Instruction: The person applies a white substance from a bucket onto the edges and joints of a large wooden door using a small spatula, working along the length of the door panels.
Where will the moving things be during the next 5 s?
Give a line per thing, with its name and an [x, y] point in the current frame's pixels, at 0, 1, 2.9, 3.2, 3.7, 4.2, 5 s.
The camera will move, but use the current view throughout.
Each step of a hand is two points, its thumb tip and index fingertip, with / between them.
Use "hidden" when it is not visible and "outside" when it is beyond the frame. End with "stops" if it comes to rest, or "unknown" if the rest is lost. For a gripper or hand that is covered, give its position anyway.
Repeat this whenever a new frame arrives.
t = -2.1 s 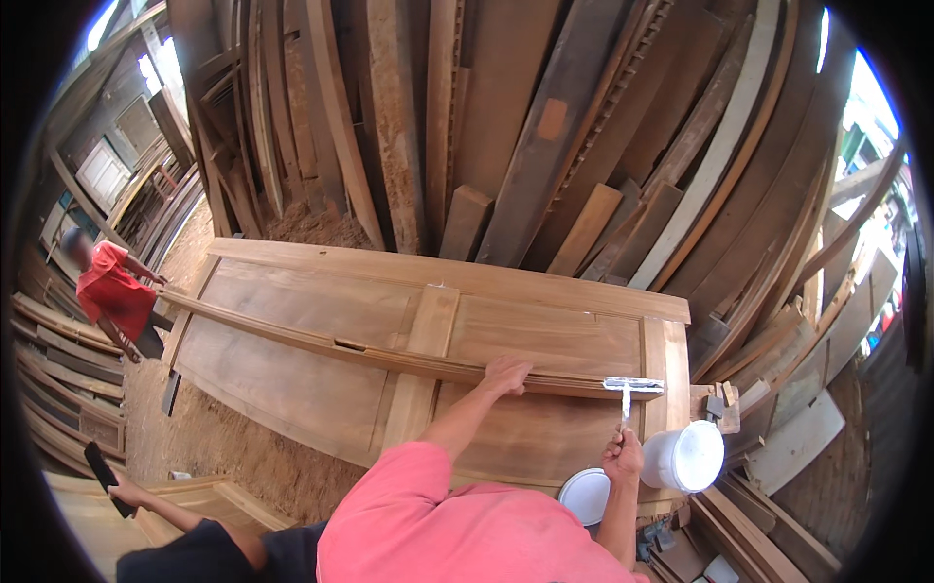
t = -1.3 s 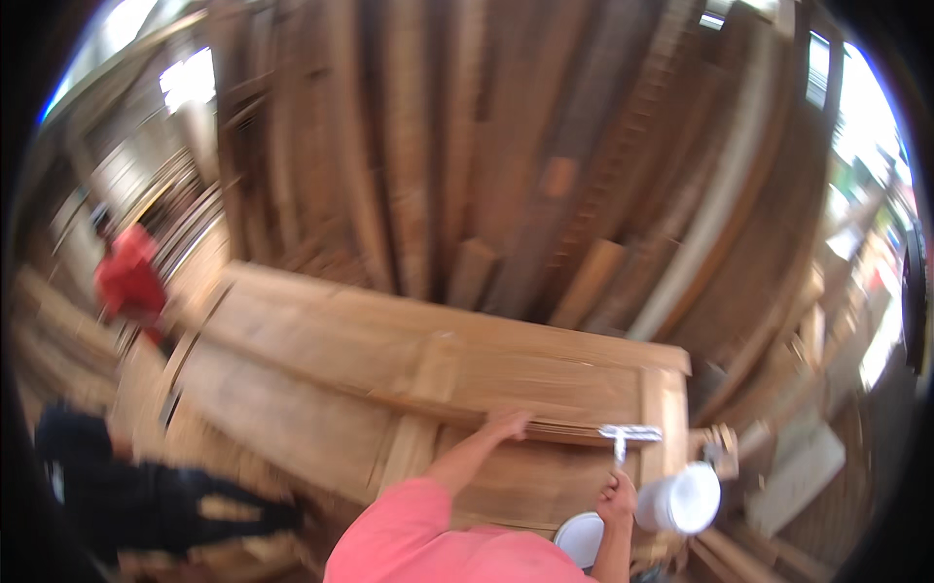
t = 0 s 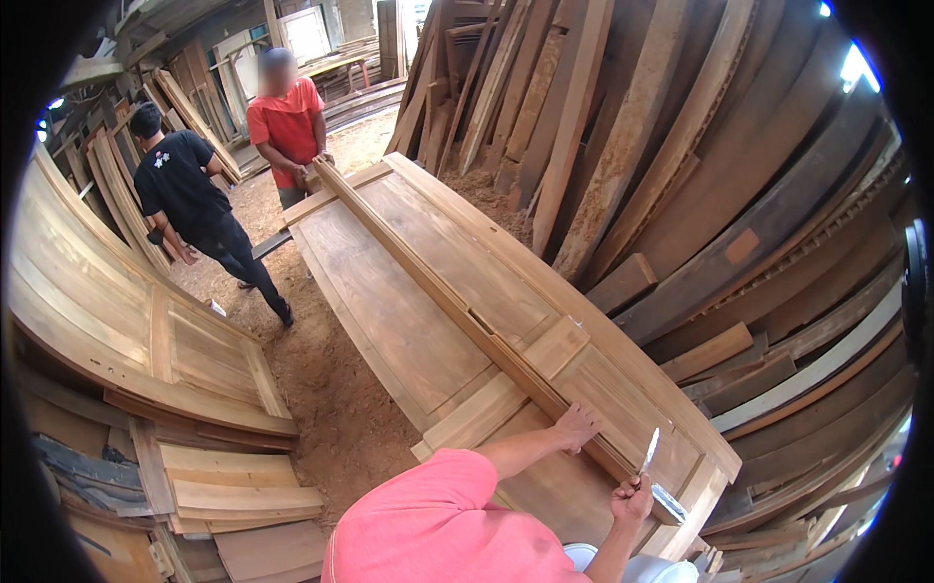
long grooved wooden stile: [499, 350] [496, 352] [513, 352] [503, 351] [502, 357] [540, 373] [556, 381]
small glue-coated spatula: [648, 456] [646, 425] [663, 431] [657, 422] [645, 422] [653, 428] [667, 528]
left hand: [574, 451]/[595, 425] [559, 458]/[571, 439] [436, 469]/[432, 469] [454, 521]/[498, 550] [459, 561]/[488, 565] [481, 581]/outside [568, 505]/[578, 498]
right hand: [647, 472]/[642, 471] [627, 440]/[638, 447] [639, 439]/[651, 445] [636, 436]/[649, 441] [625, 443]/[634, 448] [631, 446]/[639, 454] [654, 537]/[648, 533]

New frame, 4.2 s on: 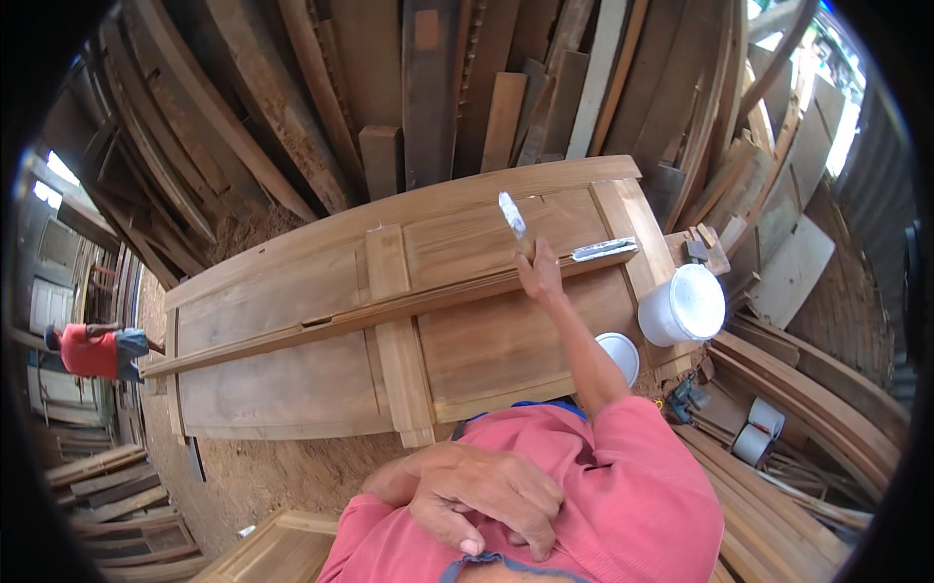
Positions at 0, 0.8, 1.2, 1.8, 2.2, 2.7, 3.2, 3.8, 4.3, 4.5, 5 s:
small glue-coated spatula: [515, 222] [633, 262] [599, 276] [593, 273] [614, 260] [583, 272] [604, 265] [634, 264] [692, 255] [682, 247] [639, 252]
left hand: [459, 554]/[529, 551] [511, 368]/[514, 350] [453, 325]/[435, 288] unknown
right hand: [517, 254]/[532, 249] [632, 279]/[625, 281] [607, 291]/[602, 293] [596, 294]/[591, 291] [620, 279]/[617, 280] [599, 285]/[597, 283] [611, 283]/[611, 283] [637, 284]/[628, 282] [696, 280]/[685, 278] [693, 268]/[687, 269] [645, 267]/[644, 259]

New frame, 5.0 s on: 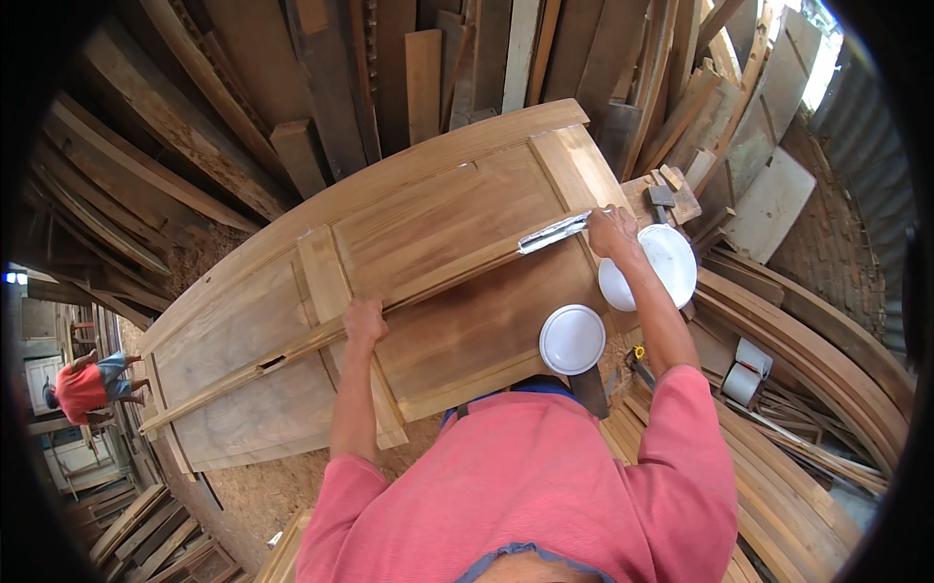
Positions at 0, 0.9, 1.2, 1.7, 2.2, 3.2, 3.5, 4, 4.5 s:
long grooved wooden stile: [320, 337] [316, 331] [318, 327] [353, 315] [397, 302] [446, 277] [474, 263] stops
small glue-coated spatula: [591, 217] [720, 241] [712, 271] [717, 275] [744, 266] [676, 267] [653, 260] [649, 262] [682, 284]
left hand: [374, 318]/[378, 305] [370, 308]/[369, 291] [372, 307]/[364, 294] [422, 295]/[411, 279] [489, 281]/[480, 252] [385, 316]/[376, 302] [430, 297]/[418, 278] [365, 329]/[349, 288] [363, 325]/[357, 299]
right hand: [600, 234]/[598, 225] [713, 266]/[711, 265] [700, 286]/[692, 294] [693, 276]/[684, 278] [709, 266]/[707, 271] [684, 267]/[688, 273] [659, 266]/[660, 262] [660, 270]/[653, 261] [691, 296]/[687, 286]

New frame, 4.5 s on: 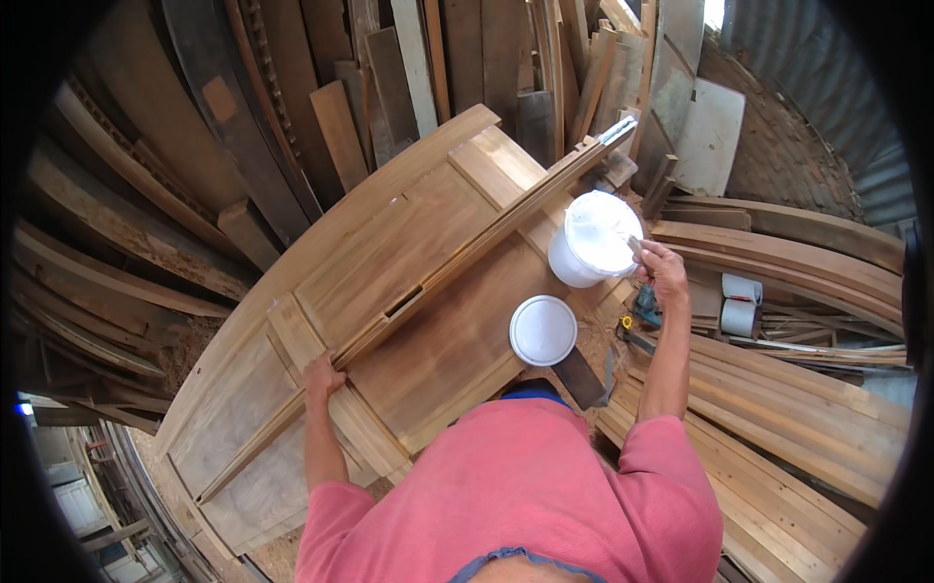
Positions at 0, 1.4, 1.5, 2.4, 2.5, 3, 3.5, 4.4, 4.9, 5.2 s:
long grooved wooden stile: [425, 289] [400, 327] [401, 326] [394, 329] [393, 328] [393, 326] [393, 320] [395, 319] [421, 295] [417, 294]
small glue-coated spatula: [630, 242] [423, 304] [425, 303] [415, 308] [425, 301] [417, 301] [440, 298] [454, 296] [616, 228] [590, 224]
left hand: [345, 374]/[333, 352] [348, 379]/[348, 362] [349, 380]/[348, 361] [351, 375]/[349, 367] [351, 375]/[350, 368] [349, 371]/[348, 364] [344, 369]/[346, 360] [346, 371]/[344, 358] [343, 373]/[337, 354] [345, 376]/[332, 355]
right hand: [643, 249]/[637, 242] [439, 298]/[429, 294] [443, 304]/[436, 296] [438, 307]/[434, 301] [444, 300]/[438, 294] [437, 301]/[430, 297] [457, 309]/[451, 303] [480, 307]/[475, 300] [621, 230]/[626, 230] [595, 225]/[597, 219]

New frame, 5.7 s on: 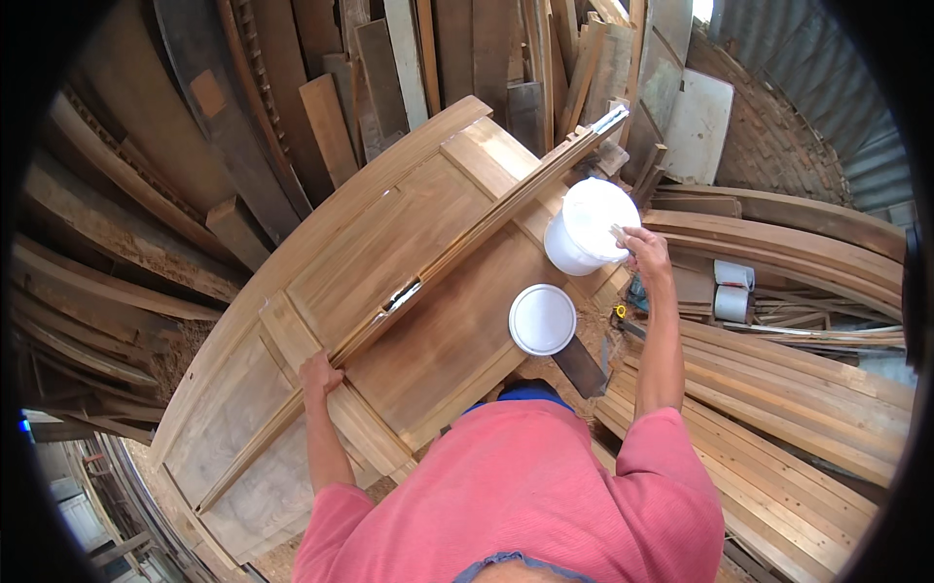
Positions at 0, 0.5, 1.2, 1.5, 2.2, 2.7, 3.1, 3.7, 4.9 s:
long grooved wooden stile: [412, 289] [395, 307] [389, 314] [387, 316] [384, 316] [389, 320] [389, 325] [391, 326] [385, 315]
small glue-coated spatula: [614, 230] [517, 246] [408, 290] [411, 289] [416, 282] [413, 295] [413, 308] [422, 301] [397, 298]
left hand: [342, 372]/[329, 352] [338, 369]/[336, 356] [345, 365]/[342, 347] [343, 364]/[343, 353] [342, 365]/[342, 354] [347, 371]/[345, 361] [348, 372]/[348, 365] [348, 372]/[347, 365] [340, 366]/[339, 356]
right hand: [626, 237]/[620, 229] [549, 256]/[541, 248] [420, 282]/[422, 275] [418, 275]/[425, 268] [429, 274]/[430, 269] [427, 286]/[434, 280] [422, 299]/[433, 293] [429, 290]/[442, 280] [395, 289]/[408, 283]

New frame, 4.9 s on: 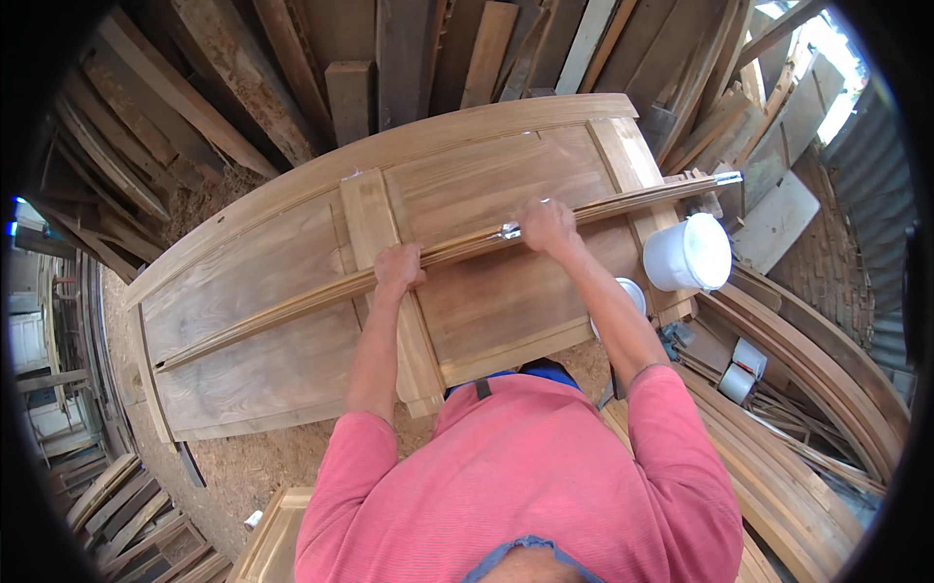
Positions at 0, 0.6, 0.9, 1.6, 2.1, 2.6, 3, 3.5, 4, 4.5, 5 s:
small glue-coated spatula: [515, 229] [538, 228] [538, 243] [547, 237] [551, 249] [564, 232] [565, 232] [556, 235] [540, 233] [548, 248] [526, 250]
right hand: [521, 219]/[531, 220] [557, 235]/[558, 232] [556, 244]/[559, 241] [567, 239]/[572, 240] [564, 262]/[566, 256] [580, 247]/[577, 252] [580, 239]/[578, 249] [569, 247]/[566, 255] [548, 255]/[542, 250] [556, 265]/[560, 253] [534, 268]/[540, 255]

